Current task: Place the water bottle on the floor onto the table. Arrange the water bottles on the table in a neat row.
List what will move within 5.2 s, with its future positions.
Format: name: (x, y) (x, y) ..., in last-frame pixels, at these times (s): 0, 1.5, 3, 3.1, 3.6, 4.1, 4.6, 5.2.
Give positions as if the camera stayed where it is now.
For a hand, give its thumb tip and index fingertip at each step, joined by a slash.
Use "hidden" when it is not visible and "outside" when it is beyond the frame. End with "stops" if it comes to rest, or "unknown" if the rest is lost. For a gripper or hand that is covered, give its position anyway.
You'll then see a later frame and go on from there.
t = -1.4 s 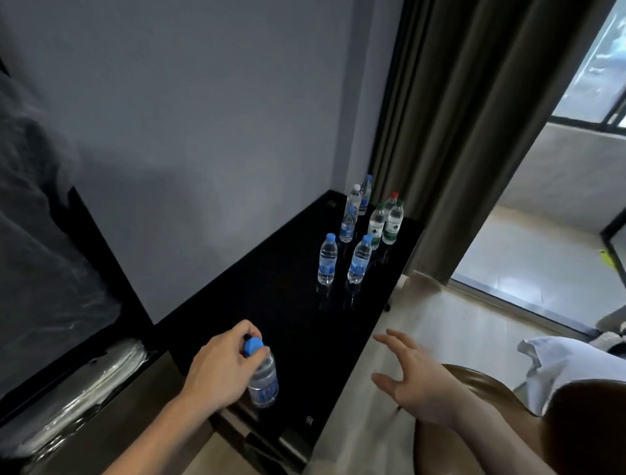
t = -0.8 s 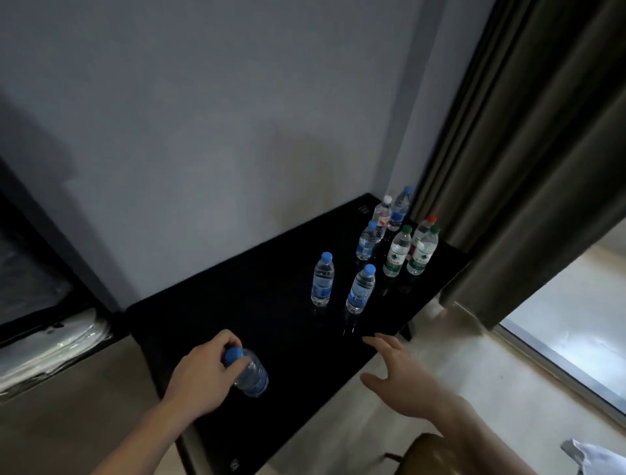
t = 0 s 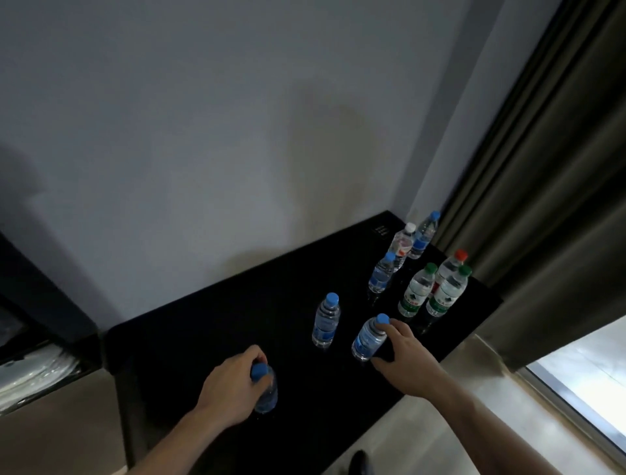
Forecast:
blue-capped water bottle: (264, 389) (308, 348) stops
white-capped water bottle: (401, 246) (401, 246) (406, 242) (404, 243) (402, 249) (403, 248) (404, 247) (384, 235)
blue-capped water bottle: (424, 235) (424, 235) (424, 235) (424, 235) (426, 237) (425, 238) (427, 239) (408, 218)
left hand: (270, 381)/(268, 368) (389, 270)/(377, 258) (424, 230)/(412, 217) (421, 230)/(411, 214) (415, 230)/(407, 219) (416, 227)/(416, 226) (413, 229)/(418, 226) (394, 213)/(396, 212)
right hand: (371, 360)/(378, 322) (428, 268)/(419, 256) (439, 218)/(428, 214) (440, 218)/(430, 214) (441, 222)/(435, 220) (436, 222)/(432, 218) (436, 225)/(434, 220) (420, 199)/(416, 197)

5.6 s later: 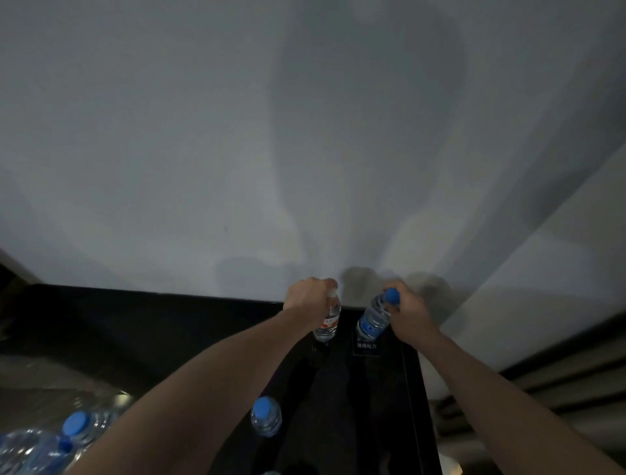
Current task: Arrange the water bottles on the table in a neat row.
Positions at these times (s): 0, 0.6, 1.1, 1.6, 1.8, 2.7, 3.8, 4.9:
white-capped water bottle: (328, 317) (349, 301) (356, 302) (354, 304) (354, 302) (354, 301) stops
blue-capped water bottle: (377, 315) (383, 301) (386, 301) (384, 305) (380, 304) (378, 301) (381, 296) (381, 296)
left hand: (332, 293)/(331, 292) (354, 276)/(356, 273) (366, 275)/(360, 266) (362, 274)/(360, 266) (363, 275)/(360, 264) (362, 276)/(366, 265) (319, 324)/(324, 312) (266, 421)/(267, 386)
right hand: (393, 306)/(386, 299) (401, 287)/(392, 278) (401, 288)/(401, 277) (403, 292)/(391, 277) (400, 289)/(386, 275) (393, 285)/(384, 270) (380, 342)/(376, 317) outside

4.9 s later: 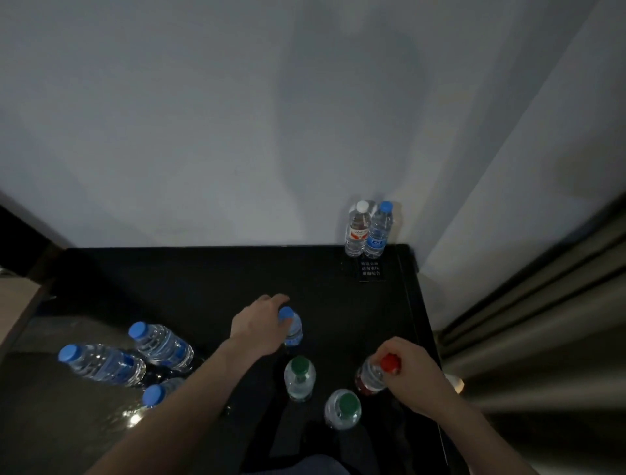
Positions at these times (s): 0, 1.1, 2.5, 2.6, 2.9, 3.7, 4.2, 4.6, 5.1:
small blue-capped water bottle: (291, 326) (292, 328) (290, 326) (287, 318) (280, 278) (297, 239) (313, 235) (321, 239) (317, 234)
red-capped water bottle: (376, 374) (400, 369) (402, 353) (389, 341) (345, 290) (331, 233) (335, 232) stops
left hand: (290, 314)/(288, 291) (292, 309)/(290, 298) (287, 315)/(287, 306) (285, 304)/(283, 297) (274, 262)/(272, 256) (295, 215)/(293, 213) (309, 216)/(311, 212) (313, 220)/(317, 208) (305, 253)/(310, 244)
right hand: (381, 373)/(376, 369) (405, 355)/(386, 338) (407, 343)/(405, 328) (394, 327)/(390, 311) (345, 275)/(342, 260) (333, 214)/(325, 206) (336, 209)/(330, 202) (339, 209)/(330, 198) (331, 248)/(324, 230)

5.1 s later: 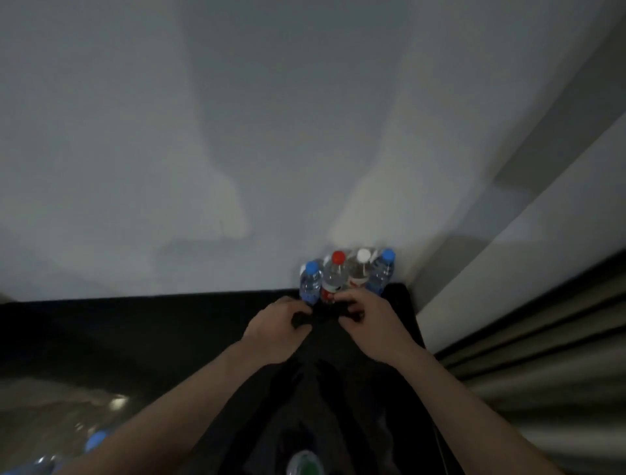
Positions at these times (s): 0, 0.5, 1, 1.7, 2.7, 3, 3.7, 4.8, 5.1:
green-capped water bottle: (305, 463) (307, 469) (299, 461) (223, 423) (194, 400) (198, 384) (223, 307) (264, 284) (264, 283)
green-capped water bottle: hidden outside outside (304, 465) (257, 453) (258, 415) (276, 302) (284, 278) (284, 279)
left hand: (308, 325)/(312, 312) outside/(307, 459) outside/(293, 470) (207, 431)/(203, 415) (159, 409)/(173, 384) (167, 378)/(170, 362) (200, 290)/(202, 283) (251, 258)/(256, 250) (255, 258)/(259, 249)
right hand: (339, 320)/(332, 301) outside outside (316, 471)/(311, 460) (249, 462)/(243, 449) (260, 422)/(253, 412) (277, 290)/(274, 284) (288, 264)/(280, 254) (284, 261)/(280, 254)

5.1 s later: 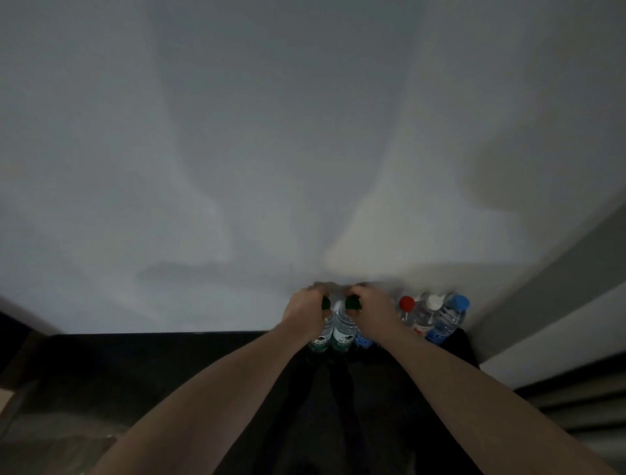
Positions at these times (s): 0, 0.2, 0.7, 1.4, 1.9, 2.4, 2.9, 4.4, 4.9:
blue-capped water bottle: outside outside outside outside outside outside outside (225, 359) (252, 333)
blue-capped water bottle: outside outside outside outside outside outside outside (283, 370) (292, 330)
green-capped water bottle: (322, 328) (320, 329) (308, 340) stops
green-capped water bottle: (344, 325) (344, 325) (354, 315) stops
left hand: (322, 305)/(325, 295) (326, 305)/(327, 291) (216, 470)/(224, 438) outside outside outside outside (212, 336)/(221, 321) (245, 312)/(251, 300)
right hand: (352, 309)/(347, 300) (353, 312)/(348, 295) outside/(299, 454) outside outside outside outside (276, 366)/(276, 355) (290, 317)/(287, 308)

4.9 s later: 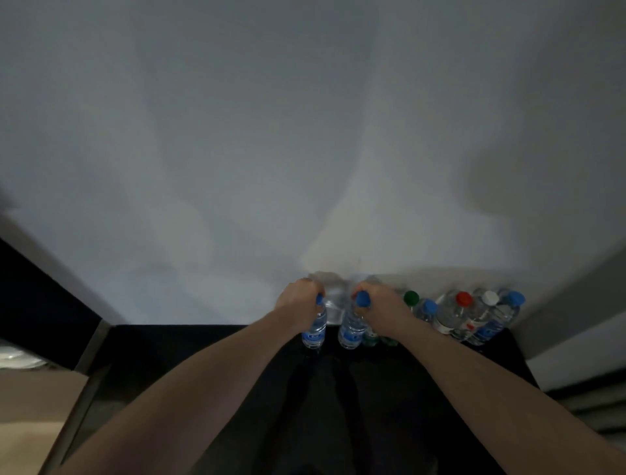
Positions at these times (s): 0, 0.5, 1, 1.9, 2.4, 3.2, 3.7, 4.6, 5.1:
blue-capped water bottle: outside outside outside outside outside outside (251, 442) (289, 337) (298, 322)
blue-capped water bottle: (315, 323) (328, 322) (328, 326) (325, 319) stops
left hand: (316, 302)/(320, 291) (331, 298)/(334, 295) (328, 299)/(333, 296) outside/(227, 440) outside outside (249, 433)/(232, 435) (291, 313)/(279, 308) (294, 301)/(295, 294)
right hand: (360, 307)/(356, 299) (359, 306)/(351, 298) (357, 308)/(348, 297) (304, 441)/(297, 411) outside outside outside/(350, 454) (358, 339)/(350, 306) (345, 323)/(337, 290)

